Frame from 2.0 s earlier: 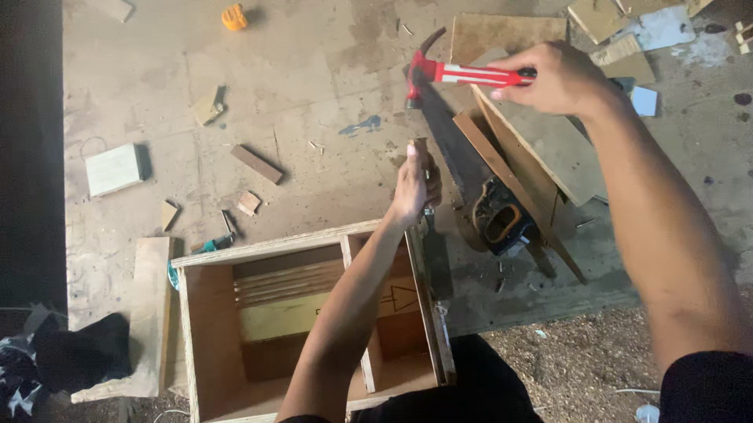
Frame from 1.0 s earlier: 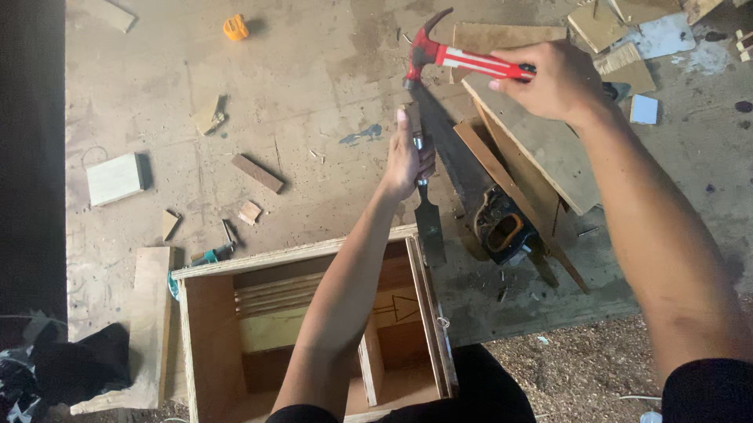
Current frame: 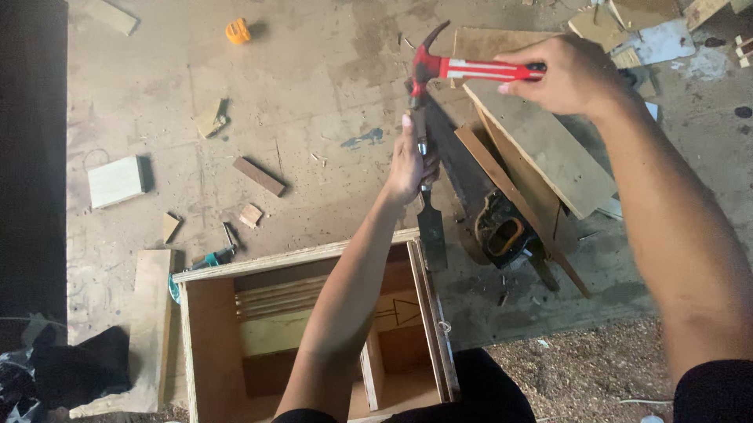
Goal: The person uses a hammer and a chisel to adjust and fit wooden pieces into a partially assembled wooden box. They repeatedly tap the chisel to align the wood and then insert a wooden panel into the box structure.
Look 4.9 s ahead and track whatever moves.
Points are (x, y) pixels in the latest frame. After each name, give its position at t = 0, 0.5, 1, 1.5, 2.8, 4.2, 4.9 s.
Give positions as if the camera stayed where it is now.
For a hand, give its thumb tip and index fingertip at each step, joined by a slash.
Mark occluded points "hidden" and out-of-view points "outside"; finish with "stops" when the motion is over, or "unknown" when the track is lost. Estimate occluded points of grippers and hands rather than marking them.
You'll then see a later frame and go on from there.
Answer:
red claw hammer: (494, 71) (485, 69) (479, 69) (481, 84) (493, 104) (498, 112) (505, 118)
wood-handled chisel: (425, 189) (422, 186) (423, 187) (422, 189) (429, 225) (433, 228) (437, 228)
left hand: (403, 115)/(424, 152) (401, 114)/(424, 146) (401, 118)/(426, 148) (399, 122)/(423, 148) (407, 154)/(432, 176) (417, 157)/(436, 189) (420, 159)/(439, 189)
right hand: (502, 95)/(502, 61) (499, 95)/(496, 64) (495, 91)/(490, 60) (492, 105)/(485, 78) (502, 126)/(499, 98) (515, 134)/(509, 105) (519, 140)/(515, 112)

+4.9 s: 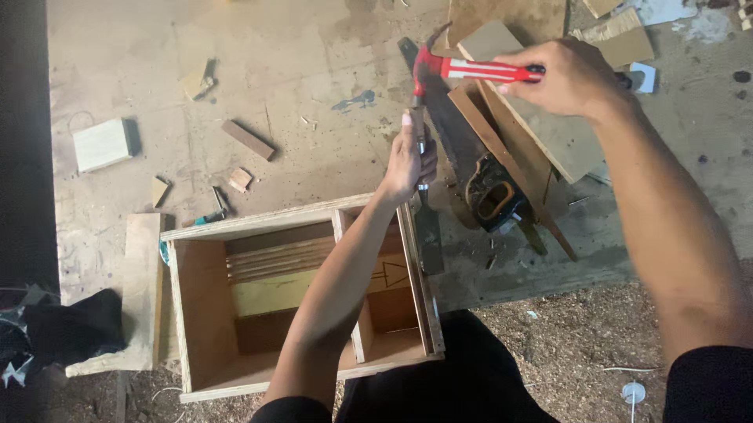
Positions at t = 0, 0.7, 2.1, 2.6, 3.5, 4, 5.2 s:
red claw hammer: (494, 72) (495, 76) (498, 77) (497, 76) (493, 81) stops
wood-handled chisel: (422, 188) (430, 194) (429, 195) (431, 199) stops
left hand: (405, 116)/(425, 149) (416, 121)/(433, 152) (411, 122)/(430, 153) (415, 129)/(434, 158) (420, 130)/(439, 162) (421, 133)/(439, 162) (415, 135)/(432, 164)
right hand: (508, 95)/(504, 65) (509, 97)/(503, 67) (509, 101)/(505, 68) (505, 98)/(502, 66) (506, 101)/(499, 71) (508, 116)/(498, 87) (508, 112)/(499, 83)

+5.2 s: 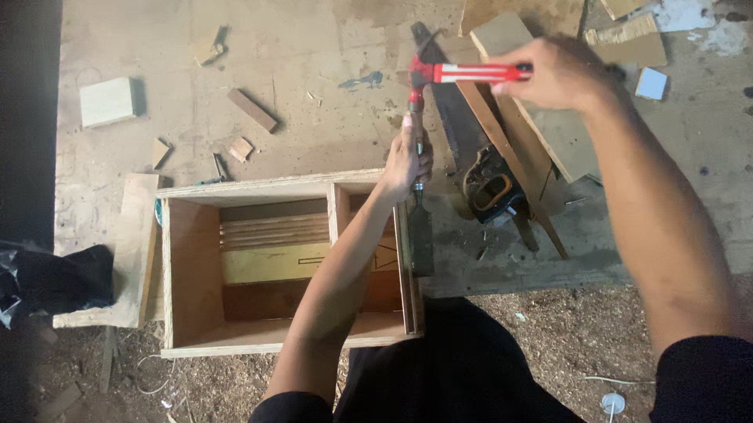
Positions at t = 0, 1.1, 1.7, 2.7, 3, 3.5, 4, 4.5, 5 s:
wood-handled chisel: (418, 188) (417, 189) (419, 192) (417, 193) (417, 196) (421, 193) (421, 195) (429, 216) (369, 167)
left hand: (404, 119)/(421, 149) (401, 118)/(421, 148) (404, 121)/(420, 152) (403, 124)/(422, 152) (404, 124)/(419, 153) (406, 124)/(421, 156) (407, 125)/(422, 155) (420, 146)/(440, 175) (309, 108)/(352, 122)

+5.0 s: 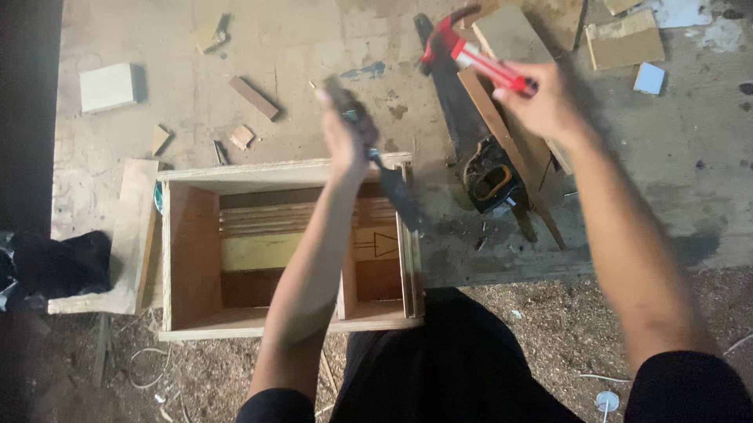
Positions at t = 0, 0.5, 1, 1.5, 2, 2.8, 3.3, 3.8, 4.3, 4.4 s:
red claw hammer: (492, 69) (451, 160) (443, 196) (456, 205) (456, 183) (461, 165) (450, 124) (434, 132) stops
wood-handled chisel: (373, 155) (339, 183) (343, 214) (363, 255) (363, 268) (362, 240) (391, 197) (392, 189) (419, 196) (407, 193)
left hand: (314, 94)/(357, 109) (275, 133)/(311, 138) (276, 173)/(310, 176) (287, 253)/(319, 229) (289, 289)/(315, 255) (277, 270)/(302, 231) (321, 201)/(341, 175) (333, 191)/(348, 166) (358, 191)/(380, 176) (347, 198)/(368, 173)
right hand: (489, 91)/(494, 59) (453, 177)/(460, 153) (438, 218)/(449, 225) (446, 235)/(460, 226) (454, 211)/(462, 211) (461, 187)/(466, 185) (447, 146)/(448, 137) (432, 157)/(443, 149) stops

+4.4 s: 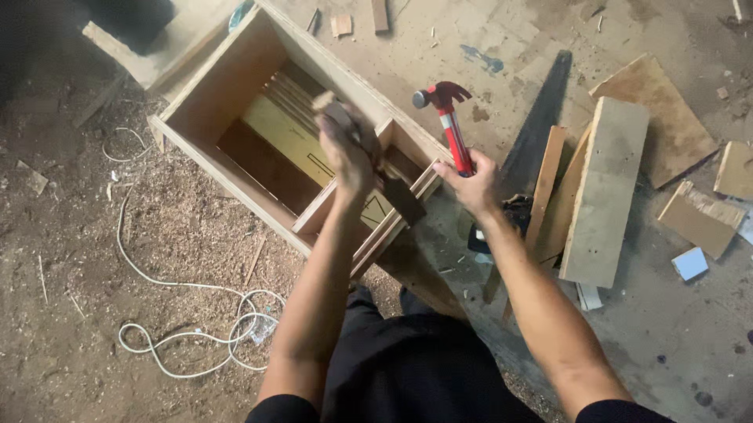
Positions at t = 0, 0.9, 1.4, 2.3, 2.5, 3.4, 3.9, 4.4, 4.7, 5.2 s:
red claw hammer: (456, 146) (452, 148) (452, 148) (456, 145) (456, 146) (474, 156) (498, 158) (495, 140) (503, 134) (504, 127)
wood-handled chisel: (374, 165) (389, 172) (364, 131) (361, 141) (362, 141) (432, 121) (446, 82) (439, 72) (444, 82) (438, 104)
left hand: (319, 124)/(360, 122) (335, 125)/(371, 125) (310, 88)/(351, 82) (308, 112)/(341, 97) (308, 110)/(345, 101) (435, 31)/(456, 78) outside/(481, 42) outside/(482, 29) outside/(469, 49) (474, 22)/(471, 69)
right hand: (438, 165)/(450, 161) (433, 167)/(445, 162) (435, 167)/(447, 162) (437, 166)/(449, 165) (438, 166)/(450, 163) (461, 162)/(468, 176) (485, 170)/(478, 183) (478, 152)/(482, 156) (485, 143)/(490, 149) (485, 131)/(484, 147)

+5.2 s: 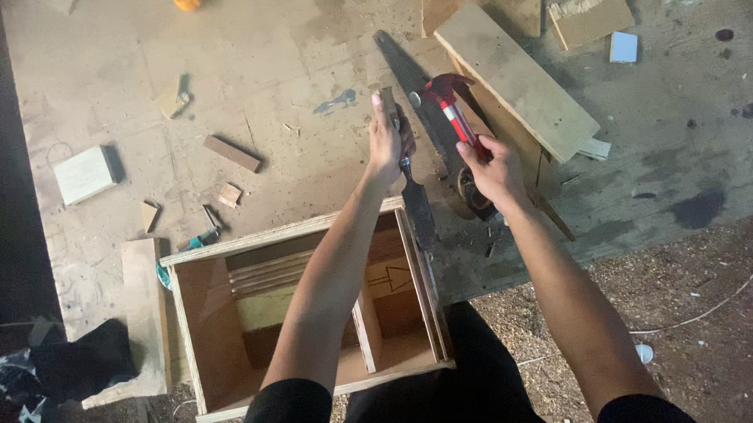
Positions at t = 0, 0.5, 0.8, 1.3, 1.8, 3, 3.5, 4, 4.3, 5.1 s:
red claw hammer: (464, 129) (461, 130) (459, 129) (458, 129) (458, 136) (454, 29) (438, 22) (431, 15) (430, 36) (446, 21)
wood-handled chisel: (405, 165) (394, 143) (396, 142) (397, 142) (394, 142) (396, 153) (398, 156) stops
left hand: (371, 95)/(399, 120) (357, 71)/(386, 104) (360, 70)/(389, 105) (363, 68)/(393, 105) (360, 70)/(387, 105) (366, 82)/(392, 115) (369, 84)/(397, 117) (370, 85)/(394, 115) (366, 89)/(395, 118) (365, 89)/(393, 121)
right hand: (456, 146)/(463, 153) (459, 147)/(464, 149) (455, 147)/(462, 150) (457, 148)/(463, 151) (457, 155)/(463, 152) (455, 53)/(464, 44) (431, 37)/(422, 18) (434, 33)/(431, 8) (439, 61)/(428, 33) (446, 41)/(448, 20)

